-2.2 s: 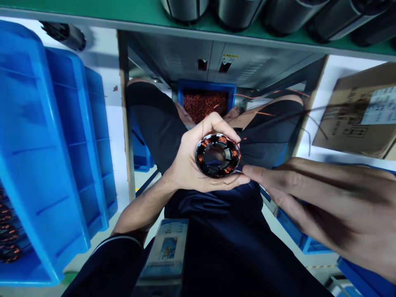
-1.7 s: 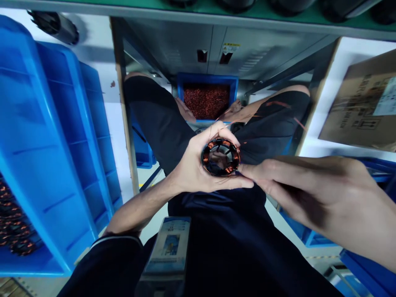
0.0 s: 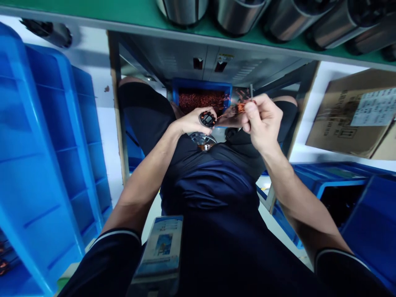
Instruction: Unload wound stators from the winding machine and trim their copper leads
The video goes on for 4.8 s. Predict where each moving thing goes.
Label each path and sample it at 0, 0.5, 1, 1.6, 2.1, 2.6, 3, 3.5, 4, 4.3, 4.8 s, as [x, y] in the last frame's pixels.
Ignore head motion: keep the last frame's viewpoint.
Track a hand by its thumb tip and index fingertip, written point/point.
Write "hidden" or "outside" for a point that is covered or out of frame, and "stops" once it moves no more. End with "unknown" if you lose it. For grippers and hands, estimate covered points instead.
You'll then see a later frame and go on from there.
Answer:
cylindrical motor stator: [207, 119] [178, 93] [183, 115] [212, 143] [217, 154] [218, 158] [217, 154] [219, 146] [203, 111] [183, 88] [196, 136]
thin metal pick tool: [240, 107] [221, 101] [227, 115] [245, 161] [247, 169] [248, 169] [248, 168] [235, 155] [232, 122] [229, 109] [231, 121]
left hand: [212, 132]/[214, 119] [194, 89]/[183, 92] [204, 119]/[186, 112] [250, 180]/[230, 128] [255, 189]/[241, 147] [254, 200]/[240, 152] [250, 208]/[239, 147] [226, 166]/[230, 147] [209, 125]/[213, 112] [197, 99]/[190, 87] [225, 157]/[199, 126]
right hand: [242, 102]/[241, 113] [219, 105]/[219, 101] [227, 110]/[221, 98] [266, 174]/[246, 160] [271, 183]/[242, 170] unknown

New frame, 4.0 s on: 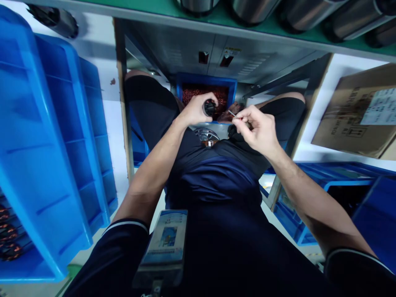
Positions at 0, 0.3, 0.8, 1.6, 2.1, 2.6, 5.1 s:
cylindrical motor stator: [209, 106] [189, 83] [204, 130] [225, 150] [223, 153] [222, 148] hidden
thin metal pick tool: [239, 118] [235, 105] [239, 117] [252, 166] [248, 166] [259, 167] [258, 116]
left hand: [214, 121]/[219, 108] [203, 95]/[196, 82] [232, 153]/[207, 121] [256, 180]/[238, 132] [254, 184]/[232, 140] [256, 196]/[230, 133] unknown
right hand: [231, 119]/[235, 122] [232, 107]/[230, 106] [226, 97]/[230, 95] [277, 179]/[254, 161] [273, 177]/[248, 163] [250, 167]/[242, 143] [255, 124]/[245, 112]

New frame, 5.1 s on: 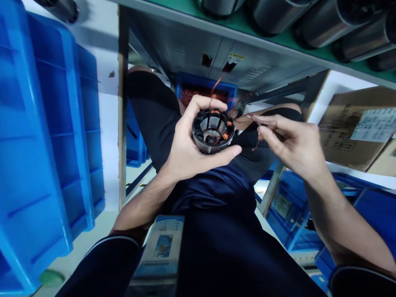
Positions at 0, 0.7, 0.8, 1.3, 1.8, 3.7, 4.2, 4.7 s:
cylindrical motor stator: hidden [230, 157] [229, 156] [228, 148] [228, 129] [196, 88] [236, 122] [236, 137]
thin metal pick tool: [262, 125] [255, 175] [252, 174] [262, 172] [242, 132] [232, 110] [239, 123] [262, 160]
right hand: [259, 132]/[250, 119] [278, 186]/[265, 183] [276, 185]/[270, 191] [243, 175]/[248, 138] [235, 138]/[236, 139] [225, 112]/[226, 110] unknown

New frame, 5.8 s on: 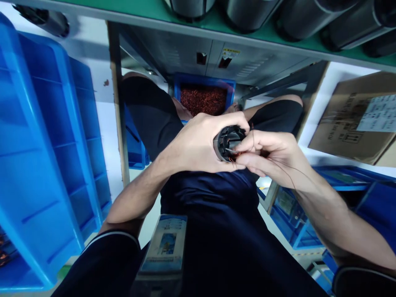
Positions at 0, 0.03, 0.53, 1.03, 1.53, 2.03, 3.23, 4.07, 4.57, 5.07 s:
cylindrical motor stator: [229, 144] [228, 141] [216, 111] [214, 108] [211, 104] [212, 87] [220, 128] [221, 129] [197, 94] [208, 121]
thin metal pick tool: [247, 152] [247, 151] [230, 122] [229, 105] [239, 110] [267, 124] [259, 155] [236, 137] [236, 103] hidden
left hand: [243, 164]/[241, 141] [239, 160]/[239, 140] [221, 123]/[222, 111] unknown
right hand: [234, 163]/[233, 157] [232, 159]/[232, 153] [223, 121]/[228, 124] [228, 108]/[227, 103] [225, 114]/[225, 105] [265, 137]/[255, 120] [248, 159]/[241, 151] [221, 144]/[228, 139] [227, 103]/[230, 101] [217, 91]/[220, 106]

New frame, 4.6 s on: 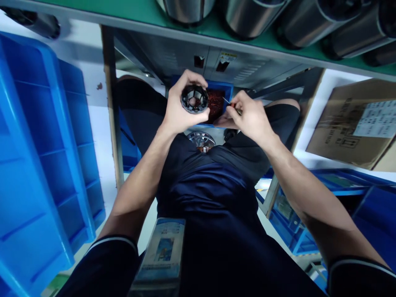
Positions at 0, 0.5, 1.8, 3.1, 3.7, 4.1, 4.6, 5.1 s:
cylindrical motor stator: [194, 98] [206, 129] [234, 149] [202, 130] [208, 155] [212, 143] [212, 170] [213, 171]
thin metal pick tool: [234, 107] hidden [258, 131] hidden [231, 110] [257, 151] [247, 188] [244, 195]
left hand: [214, 111]/[204, 89] [226, 138]/[213, 109] [254, 180]/[235, 116] [225, 154]/[200, 102] [229, 182]/[210, 129] [227, 175]/[220, 118] [245, 196]/[235, 162] [245, 199]/[240, 158]
right hand: [226, 108]/[229, 105] [215, 96]/[218, 110] [245, 156]/[239, 140] unknown

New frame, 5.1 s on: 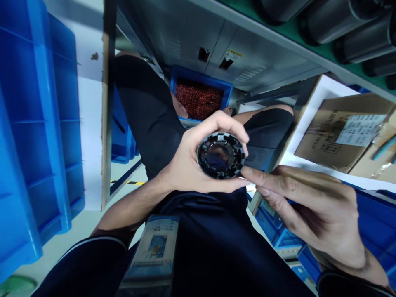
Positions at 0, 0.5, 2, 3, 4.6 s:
cylindrical motor stator: [221, 155] [225, 149] [218, 151] [154, 154] hidden
thin metal pick tool: [249, 181] [250, 174] [248, 153] [206, 119] hidden
left hand: [250, 185]/[253, 142] [257, 185]/[251, 130] [232, 165]/[221, 137] [143, 137]/[162, 144] unknown
right hand: [261, 189]/[243, 170] [264, 185]/[245, 166] [222, 159]/[227, 160] [198, 123]/[201, 120] unknown

